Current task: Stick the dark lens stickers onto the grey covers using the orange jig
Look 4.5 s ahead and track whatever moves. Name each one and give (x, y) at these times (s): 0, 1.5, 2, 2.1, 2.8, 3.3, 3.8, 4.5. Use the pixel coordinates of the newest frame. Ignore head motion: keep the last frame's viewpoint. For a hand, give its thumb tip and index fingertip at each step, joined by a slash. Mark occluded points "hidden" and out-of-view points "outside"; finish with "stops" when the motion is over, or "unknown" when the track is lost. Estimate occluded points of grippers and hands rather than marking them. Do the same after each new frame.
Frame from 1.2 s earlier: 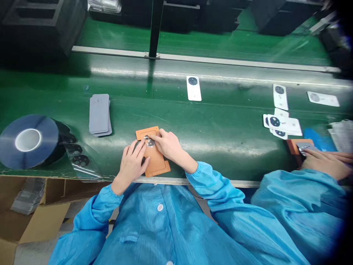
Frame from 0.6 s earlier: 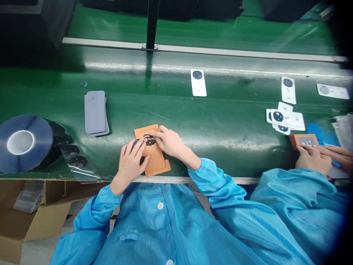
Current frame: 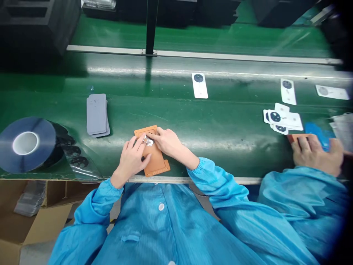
left hand: (149, 154)/(147, 144) (153, 156)/(149, 141) (153, 157)/(149, 143) (153, 157)/(148, 143) (152, 158)/(148, 141) (151, 158)/(149, 141) (150, 158)/(149, 141) (142, 159)/(144, 145)

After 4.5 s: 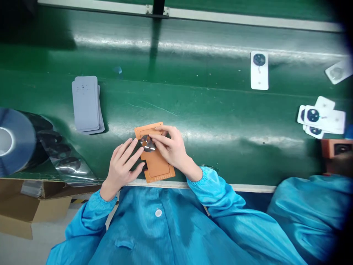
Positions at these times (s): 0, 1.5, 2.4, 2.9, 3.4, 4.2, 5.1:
dark round lens sticker: (148, 143) (156, 147) (152, 139) stops
left hand: (142, 162)/(145, 148) (135, 159)/(146, 163) (147, 154)/(147, 143) (147, 154)/(146, 142) (147, 156)/(148, 143) (151, 164)/(147, 144) (125, 153)/(119, 140)
right hand: (156, 137)/(150, 135) (160, 147)/(161, 151) (157, 138)/(159, 142) (157, 138)/(161, 141) (159, 138)/(163, 141) (158, 135)/(153, 130) (164, 131)/(157, 126)

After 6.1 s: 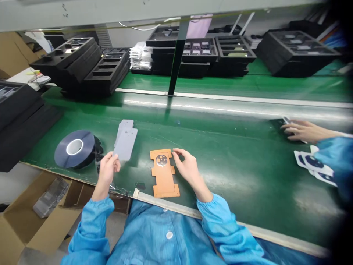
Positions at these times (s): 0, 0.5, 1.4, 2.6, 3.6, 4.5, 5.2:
dark round lens sticker: (162, 160) hidden hidden hidden hidden (167, 112) (168, 113)
grey phone cover with white back: (125, 144) (165, 165) (165, 172) (161, 166) (156, 163) (168, 118) (170, 119)
clear film strip of stickers: (100, 161) (100, 161) (100, 161) (100, 161) (100, 161) (100, 161) (106, 169)
left hand: (119, 154)/(118, 159) (161, 181)/(158, 188) (163, 195)/(169, 183) (163, 195)/(168, 189) (153, 171)/(153, 164) (112, 168)/(112, 164) (105, 165)/(108, 162)
right hand: (173, 153)/(171, 150) (179, 145)/(169, 142) (163, 157)/(160, 152) (151, 177)/(155, 156) (161, 172)/(162, 158) (173, 124)/(175, 122) (175, 122)/(178, 121)

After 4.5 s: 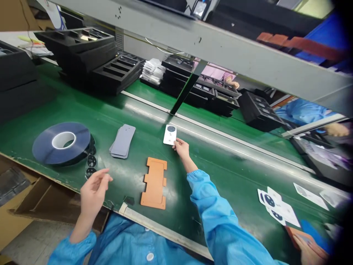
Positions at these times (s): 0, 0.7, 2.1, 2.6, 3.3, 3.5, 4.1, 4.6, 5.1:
dark round lens sticker: (171, 129) (173, 129) (199, 140) stops
grey phone cover with white back: (170, 135) (172, 135) (200, 146) stops
dark round lens sticker: hidden hidden (105, 168) (148, 171) (158, 168) stops
clear film strip of stickers: (91, 171) (97, 173) (108, 176) (102, 167) stops
left hand: (108, 175)/(108, 169) (97, 168)/(98, 165) (99, 166)/(98, 166) (142, 170)/(141, 166) (151, 178)/(154, 169) (152, 178)/(154, 169) (151, 179)/(154, 170) (148, 171)/(148, 172) (152, 167)/(147, 168)
right hand: (173, 142)/(174, 139) (175, 140)/(176, 140) (118, 172)/(116, 167) (153, 170)/(152, 166) (162, 168)/(160, 165) stops

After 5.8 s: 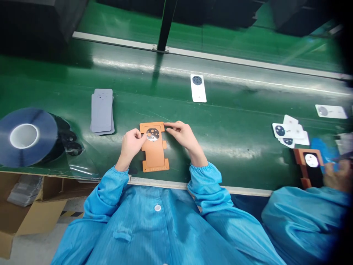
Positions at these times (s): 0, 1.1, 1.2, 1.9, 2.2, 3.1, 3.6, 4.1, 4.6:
grey phone cover with white back: (102, 110) (102, 110) (102, 110) (100, 111) (92, 111) (156, 146) stops
left hand: (145, 135)/(139, 141) (145, 136)/(139, 140) (143, 137)/(138, 141) (94, 125)/(88, 125) (83, 127)/(78, 127) (156, 171)/(158, 156) (154, 169)/(157, 157) stops
right hand: (166, 129)/(163, 125) (166, 141)/(161, 140) (166, 141)/(161, 140) (168, 141)/(163, 140) (170, 141)/(165, 139) (164, 137)/(160, 123) (161, 138)/(158, 124) (149, 149)/(147, 133) (142, 152)/(144, 133)

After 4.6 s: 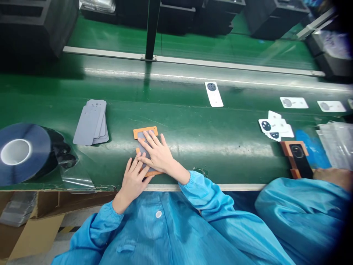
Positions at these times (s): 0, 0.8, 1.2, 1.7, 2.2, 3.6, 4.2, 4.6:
dark round lens sticker: hidden hidden (126, 154) (122, 106) (143, 86) (161, 88) stops
grey phone cover with white back: (148, 152) (149, 160) (127, 173) (125, 118) (143, 93) (161, 96) stops
dark round lens sticker: hidden hidden hidden hidden hidden (108, 174) (96, 173) (118, 166)
clear film strip of stickers: (72, 169) (72, 169) (72, 169) (72, 169) (73, 176) (99, 176) (101, 170) (79, 170)
left hand: (150, 173)/(152, 162) (151, 173)/(150, 158) (131, 158)/(116, 145) (95, 164)/(83, 154) (63, 174)/(71, 171) (96, 177)/(90, 178) (92, 178)/(93, 177) (110, 167)/(111, 165)
right hand: (137, 158)/(138, 139) (148, 154)/(153, 138) (142, 166)/(136, 154) (142, 122)/(142, 113) (156, 96)/(157, 93) (117, 171)/(111, 176) (119, 165)/(110, 165) (126, 156)/(123, 156)

